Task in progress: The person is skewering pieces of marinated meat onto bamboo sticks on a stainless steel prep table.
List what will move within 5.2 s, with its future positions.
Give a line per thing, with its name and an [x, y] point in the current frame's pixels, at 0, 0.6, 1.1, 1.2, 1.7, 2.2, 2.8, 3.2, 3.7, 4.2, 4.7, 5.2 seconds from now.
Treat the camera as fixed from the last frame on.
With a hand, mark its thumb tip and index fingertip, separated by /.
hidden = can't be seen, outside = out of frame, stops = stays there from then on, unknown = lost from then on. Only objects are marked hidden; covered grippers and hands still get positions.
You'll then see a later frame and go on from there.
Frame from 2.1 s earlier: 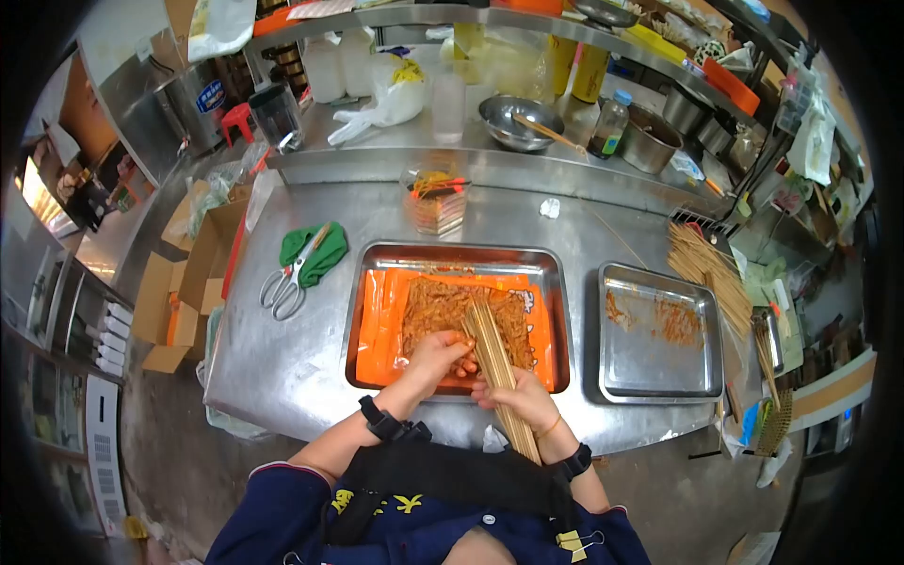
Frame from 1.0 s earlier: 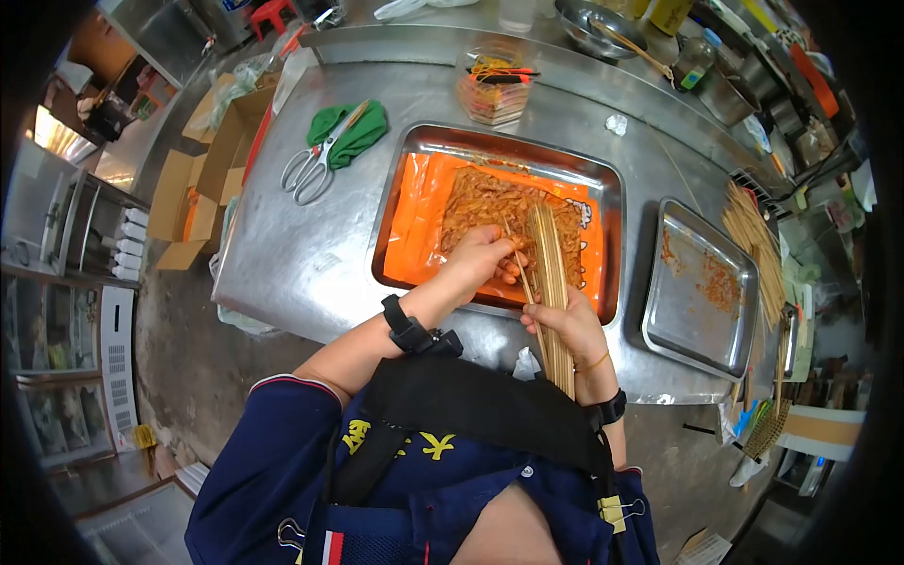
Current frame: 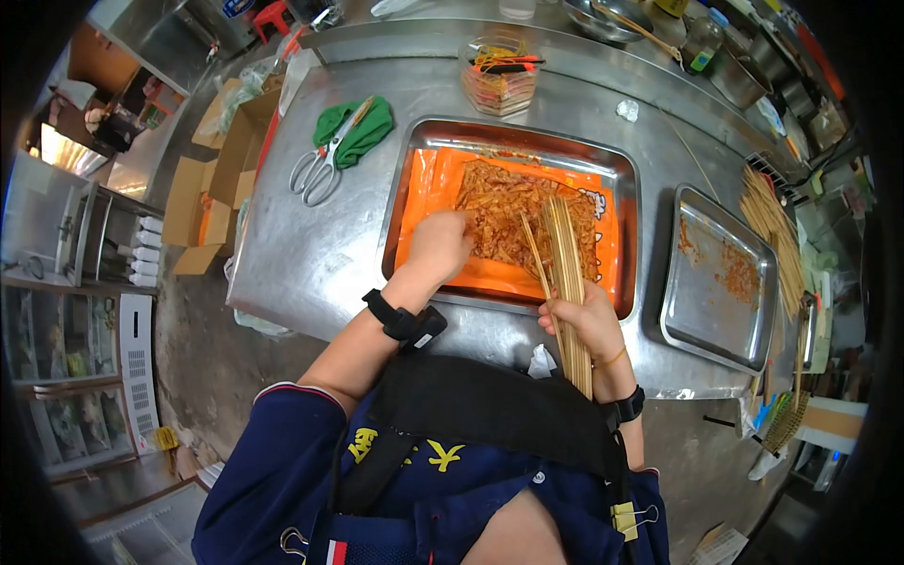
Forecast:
marinated meat strip: [468, 227] [500, 201] [513, 207] [512, 207] [513, 207] [523, 246] [522, 229] [518, 228] [518, 226] [529, 230] [538, 242] [536, 250]
left hand: [471, 236]/[466, 229] [496, 199]/[496, 206] [507, 203]/[517, 203] [502, 208]/[515, 205] [507, 196]/[513, 195] [533, 243]/[530, 249] [520, 208]/[522, 211] [507, 208]/[517, 211] [509, 201]/[518, 209] [523, 225]/[534, 218] [537, 243]/[548, 237] [536, 259]/[544, 246]

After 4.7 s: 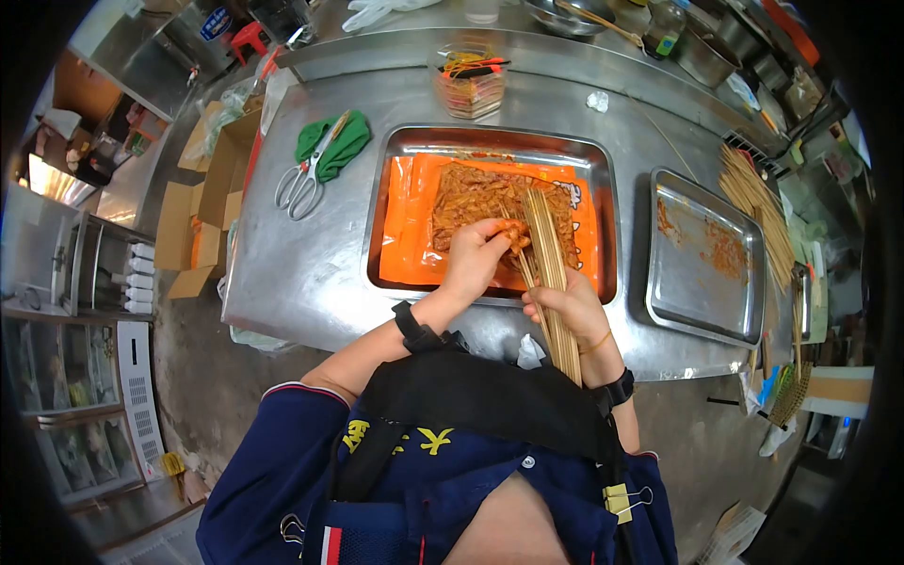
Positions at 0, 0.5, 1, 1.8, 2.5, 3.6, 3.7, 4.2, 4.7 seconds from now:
marinated meat strip: [514, 234] [513, 242] [519, 254] [516, 244] [515, 243] hidden hidden hidden hidden
left hand: [513, 235]/[523, 229] [513, 250]/[521, 237] [512, 270]/[521, 261] [502, 228]/[497, 231] [512, 224]/[513, 227] [500, 230]/[504, 237] [495, 229]/[503, 234] [496, 231]/[502, 232] [467, 215]/[467, 213]

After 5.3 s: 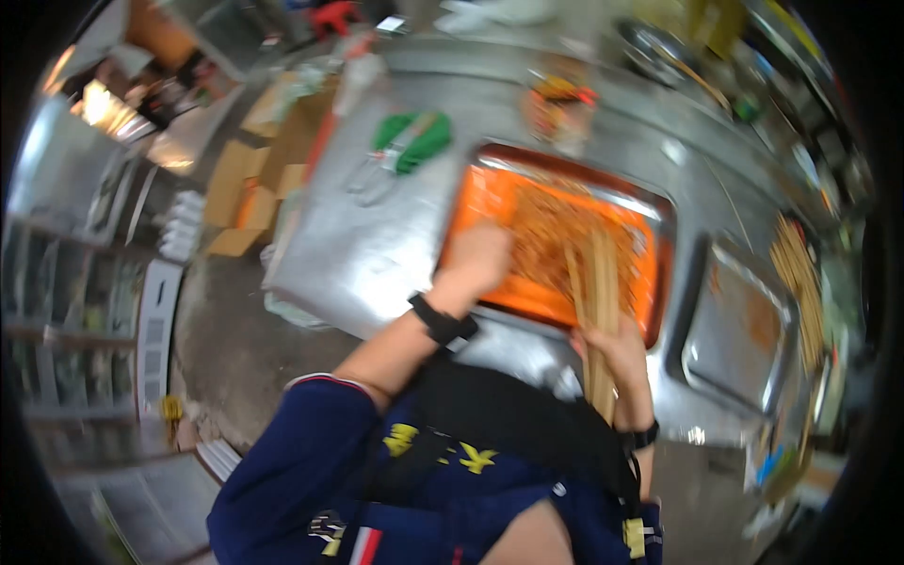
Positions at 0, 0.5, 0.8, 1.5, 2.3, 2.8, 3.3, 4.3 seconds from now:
marinated meat strip: [511, 240] [525, 228] [552, 240] [554, 228] [557, 234] [555, 235] [564, 234] [567, 249]
left hand: [504, 257]/[498, 248] [523, 237]/[523, 231] [546, 235]/[556, 236] [553, 232]/[563, 230] [561, 236]/[570, 236] [551, 234]/[561, 232] [559, 222]/[566, 226] [558, 227]/[564, 228]

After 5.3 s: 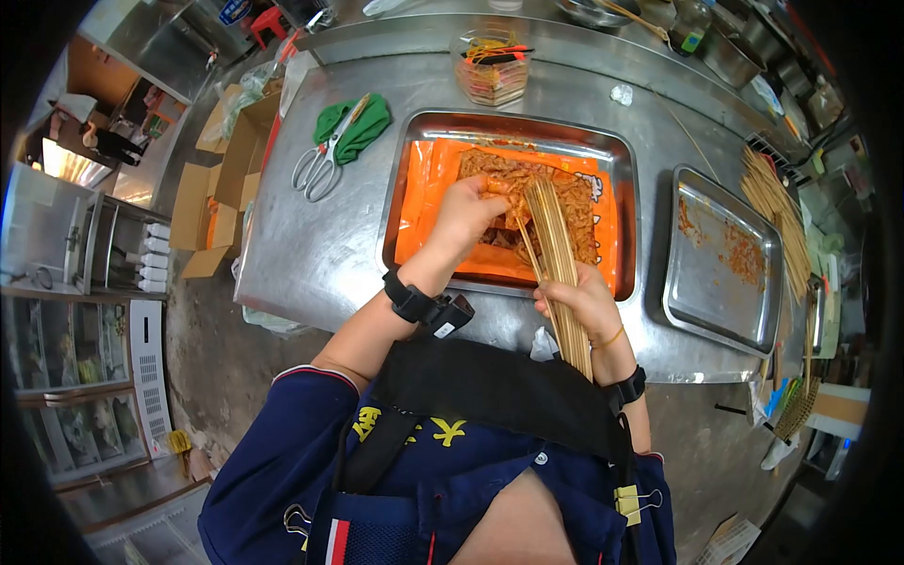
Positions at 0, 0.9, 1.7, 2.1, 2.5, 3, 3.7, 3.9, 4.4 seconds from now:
marinated meat strip: [510, 199] [527, 232] [534, 223] hidden hidden hidden hidden hidden hidden
marinated meat strip: hidden hidden hidden hidden hidden hidden [474, 184] [444, 189] [461, 215]
left hand: [508, 195]/[513, 189] [527, 224]/[531, 218] [540, 216]/[529, 204] [530, 209]/[537, 214] [532, 208]/[532, 222] [521, 213]/[522, 220] [482, 196]/[484, 189] [447, 202]/[449, 197] [460, 227]/[455, 221]

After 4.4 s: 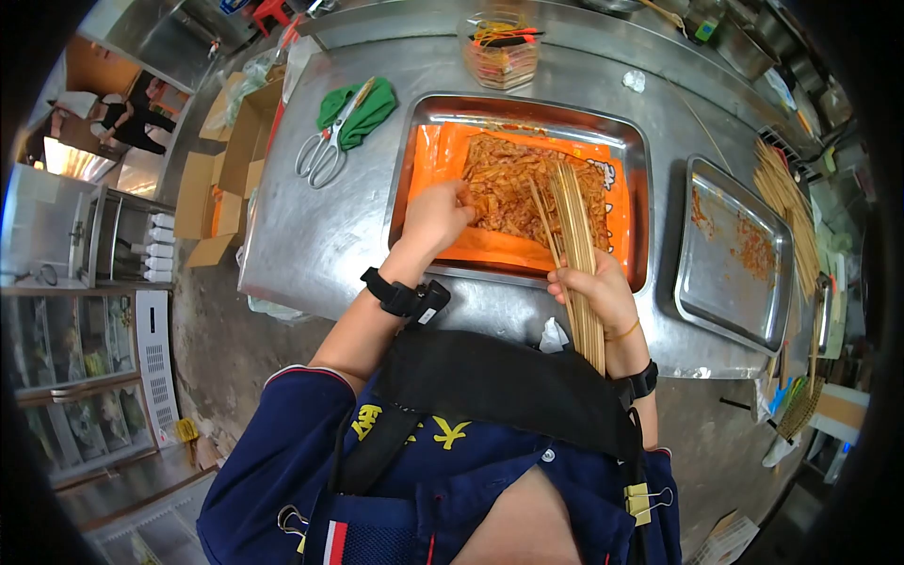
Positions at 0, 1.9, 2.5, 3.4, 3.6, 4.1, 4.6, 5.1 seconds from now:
marinated meat strip: [469, 202] [496, 171] [517, 168] [523, 184] [523, 187] [527, 190] [526, 197] [536, 217]
left hand: [469, 214]/[464, 208] [498, 183]/[498, 176] [512, 156]/[518, 152] [518, 173]/[523, 169] [512, 174]/[516, 172] [517, 174]/[524, 175] [532, 197]/[534, 185] [536, 211]/[534, 203]

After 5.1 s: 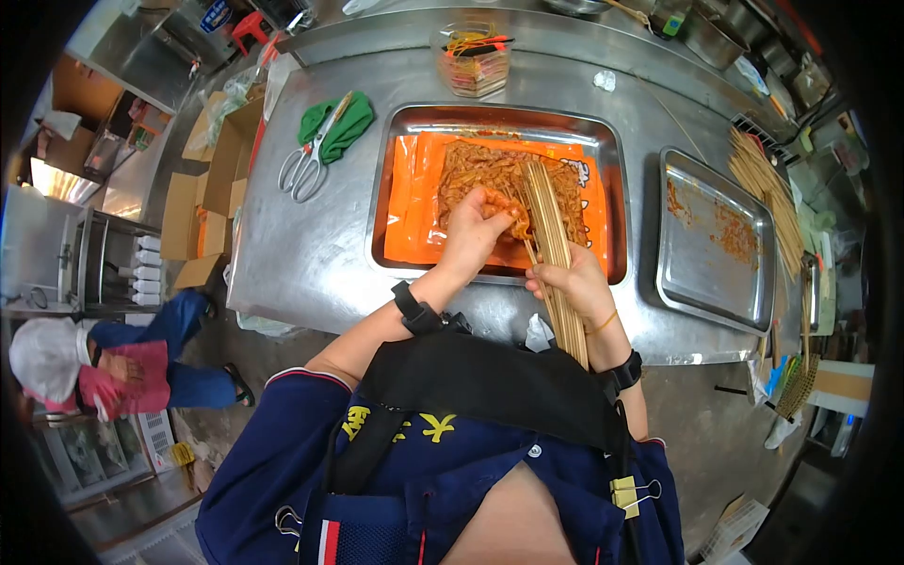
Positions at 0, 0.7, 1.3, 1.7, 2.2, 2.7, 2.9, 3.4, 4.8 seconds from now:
bundle of bamboo skewers: [555, 260] [562, 256] [572, 258] [572, 257] [576, 257] [576, 257] [562, 253] [559, 254] [573, 257]
marinated meat strip: [513, 216] [518, 214] [530, 210] [529, 213] [539, 217] hidden hidden hidden hidden
left hand: [512, 210]/[510, 203] [511, 205]/[508, 214] [526, 190]/[524, 193] [523, 192]/[526, 190] [533, 198]/[525, 208] [521, 186]/[518, 196] [530, 192]/[534, 206] [517, 197]/[523, 206] [471, 182]/[474, 180]
right hand: [538, 268]/[539, 259] [551, 265]/[551, 254] [560, 264]/[556, 250] [561, 260]/[558, 252] [564, 259]/[562, 251] [566, 258]/[554, 246] [552, 260]/[541, 249] [544, 262]/[538, 250] [554, 264]/[554, 257]

